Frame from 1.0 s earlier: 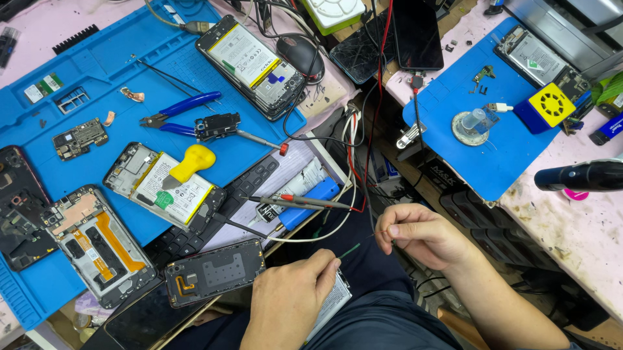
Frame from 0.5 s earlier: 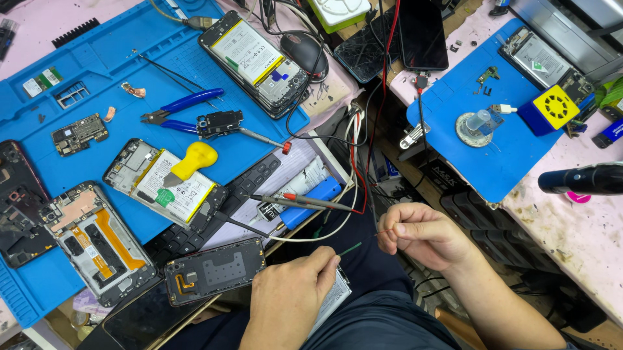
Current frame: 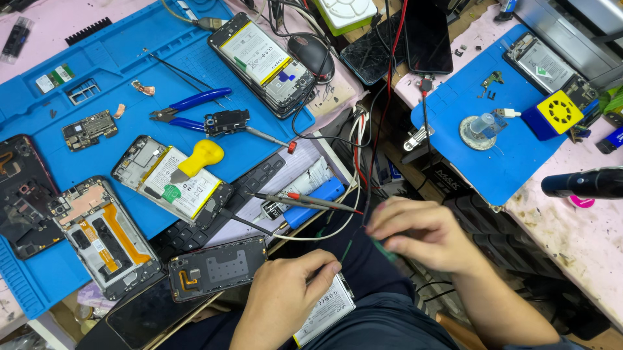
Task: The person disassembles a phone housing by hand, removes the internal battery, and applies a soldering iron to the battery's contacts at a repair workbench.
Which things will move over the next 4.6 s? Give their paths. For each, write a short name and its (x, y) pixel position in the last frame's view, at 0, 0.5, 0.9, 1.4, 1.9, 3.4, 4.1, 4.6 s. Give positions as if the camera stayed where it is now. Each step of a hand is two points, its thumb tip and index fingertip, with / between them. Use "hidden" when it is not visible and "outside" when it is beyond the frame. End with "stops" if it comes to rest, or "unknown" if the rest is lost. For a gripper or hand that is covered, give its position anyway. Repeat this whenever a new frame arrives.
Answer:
silver phone battery with yellow edge: (325, 309) (311, 310) (290, 277) (267, 256) (273, 260) (277, 262) (280, 262) (272, 256)
thin green strip with metal tips: (381, 248) (347, 264) (363, 214) (345, 215) (342, 221) (343, 222) (344, 226) (339, 217)
left hand: (337, 267)/(334, 267) (325, 267)/(323, 260) (289, 272)/(292, 248) (265, 267)/(247, 238) (271, 272)/(252, 242) (277, 273)/(260, 244) (281, 273)/(265, 244) (270, 265)/(256, 234)
right hand: (387, 248)/(379, 236) (354, 256)/(337, 250) (347, 226)/(330, 210) (334, 226)/(322, 218) (336, 228)/(324, 218) (338, 232)/(335, 227) (338, 234)/(336, 228) (335, 228)/(323, 214)

